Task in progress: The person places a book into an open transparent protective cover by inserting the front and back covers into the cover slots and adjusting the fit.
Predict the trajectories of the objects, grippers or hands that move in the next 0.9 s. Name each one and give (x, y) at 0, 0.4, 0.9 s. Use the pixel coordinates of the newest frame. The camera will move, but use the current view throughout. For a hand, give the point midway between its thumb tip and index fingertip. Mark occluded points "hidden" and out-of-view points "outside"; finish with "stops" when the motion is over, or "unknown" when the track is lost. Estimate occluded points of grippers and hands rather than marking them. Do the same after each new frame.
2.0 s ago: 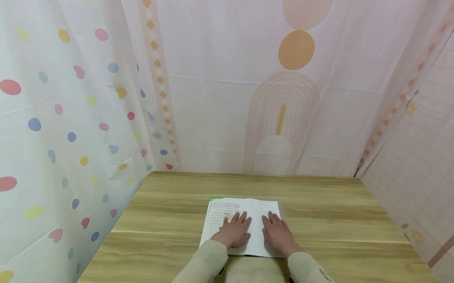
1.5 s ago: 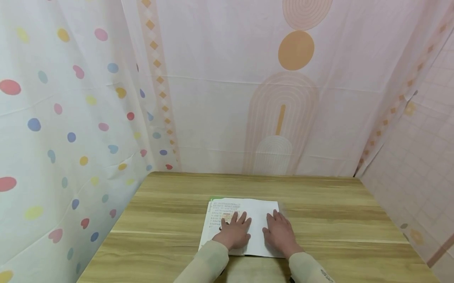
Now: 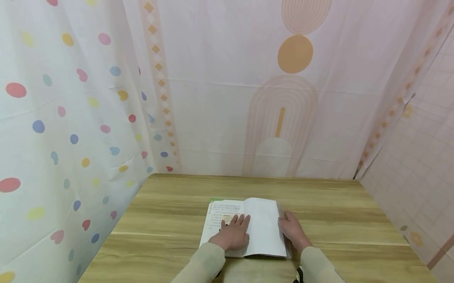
right hand: (272, 213) (268, 208) (264, 203)

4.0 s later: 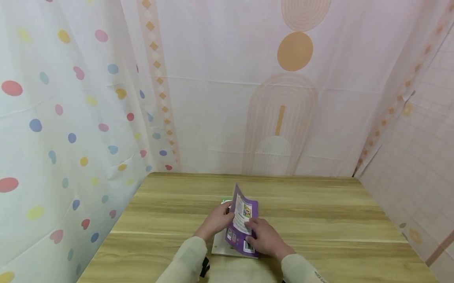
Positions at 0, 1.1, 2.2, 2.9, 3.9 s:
left hand: (226, 207) (214, 212) (211, 215) (222, 222) (222, 223)

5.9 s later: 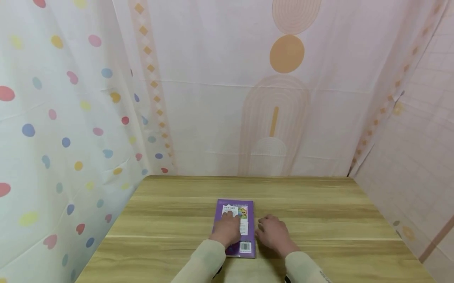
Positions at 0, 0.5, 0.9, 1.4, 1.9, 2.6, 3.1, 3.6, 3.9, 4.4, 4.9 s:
purple children's book in clear cover: (234, 227) (234, 227) (233, 227) (230, 225) (227, 225) (234, 216) (245, 217) (247, 216) (248, 216) (252, 211) (252, 214)
left hand: (227, 224) (240, 224) (239, 225) (235, 228) (230, 230) (234, 217) (238, 203) (236, 196) (235, 193) (231, 191) (224, 196)
right hand: (247, 225) (254, 222) (253, 221) (252, 221) (250, 222) (244, 220) (238, 215) (242, 211) (244, 210) (256, 205) (260, 208)

